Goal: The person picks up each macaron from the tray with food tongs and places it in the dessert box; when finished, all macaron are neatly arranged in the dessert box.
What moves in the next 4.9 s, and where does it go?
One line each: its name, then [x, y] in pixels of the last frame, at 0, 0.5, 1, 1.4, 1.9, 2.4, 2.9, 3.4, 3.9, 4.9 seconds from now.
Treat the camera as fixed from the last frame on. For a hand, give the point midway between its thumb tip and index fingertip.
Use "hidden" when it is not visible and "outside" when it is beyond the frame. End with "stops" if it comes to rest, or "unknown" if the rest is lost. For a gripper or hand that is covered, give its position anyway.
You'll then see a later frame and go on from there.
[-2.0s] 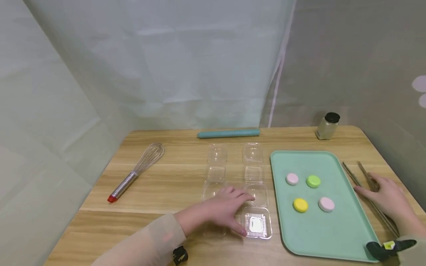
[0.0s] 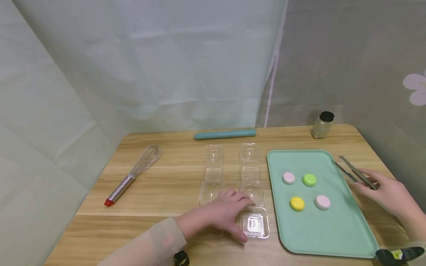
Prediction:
metal food tongs: [373, 189] [372, 194] [370, 199] [368, 205] [367, 210] [364, 211] [362, 207] [351, 202] [329, 203] [306, 212]
pink macaron: [322, 202] [322, 202] [322, 202] [322, 202] [322, 202] [322, 201] [319, 196] [297, 192] [278, 199] [258, 217]
right hand: [349, 178] [345, 187] [343, 195] [340, 204] [339, 208] [337, 212] [333, 208] [310, 202] [291, 205] [271, 219]

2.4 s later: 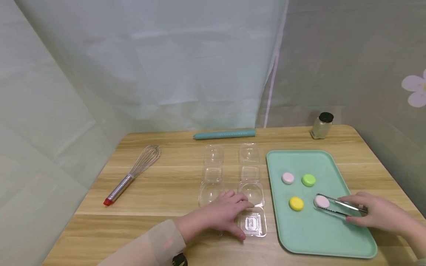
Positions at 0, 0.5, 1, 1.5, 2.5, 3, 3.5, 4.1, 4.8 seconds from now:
metal food tongs: [363, 211] [361, 208] [350, 202] [328, 203] [305, 212] [302, 215] [302, 215] [302, 215] [307, 214]
pink macaron: [322, 202] [318, 196] [296, 192] [277, 199] [258, 217] [254, 220] [253, 220] stops
right hand: [336, 212] [332, 208] [309, 202] [291, 205] [271, 219] [268, 222] [268, 222] [267, 223] [271, 220]

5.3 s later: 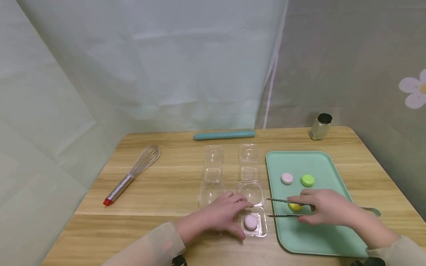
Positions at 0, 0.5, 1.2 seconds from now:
metal food tongs: [323, 210] [338, 207] [348, 210]
left hand: [243, 223] [241, 206] [231, 171]
right hand: [286, 213] [300, 206] [309, 206]

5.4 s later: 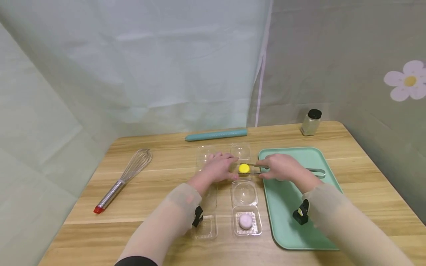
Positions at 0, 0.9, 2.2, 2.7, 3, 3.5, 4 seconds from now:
metal food tongs: [282, 171] [280, 169] [309, 172] [327, 175] [336, 177] [346, 182] [350, 186]
left hand: [232, 169] [232, 169] [231, 169] [228, 167] [219, 168] [204, 167] [196, 169]
right hand: [251, 171] [250, 173] [276, 170] [292, 171] [300, 173] [308, 176] [313, 180]

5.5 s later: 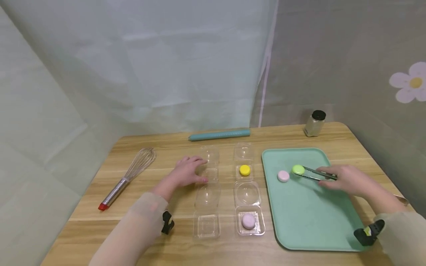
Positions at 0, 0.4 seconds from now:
metal food tongs: [348, 184] [334, 177]
green macaron: [298, 170] [286, 164]
right hand: [312, 178] [298, 172]

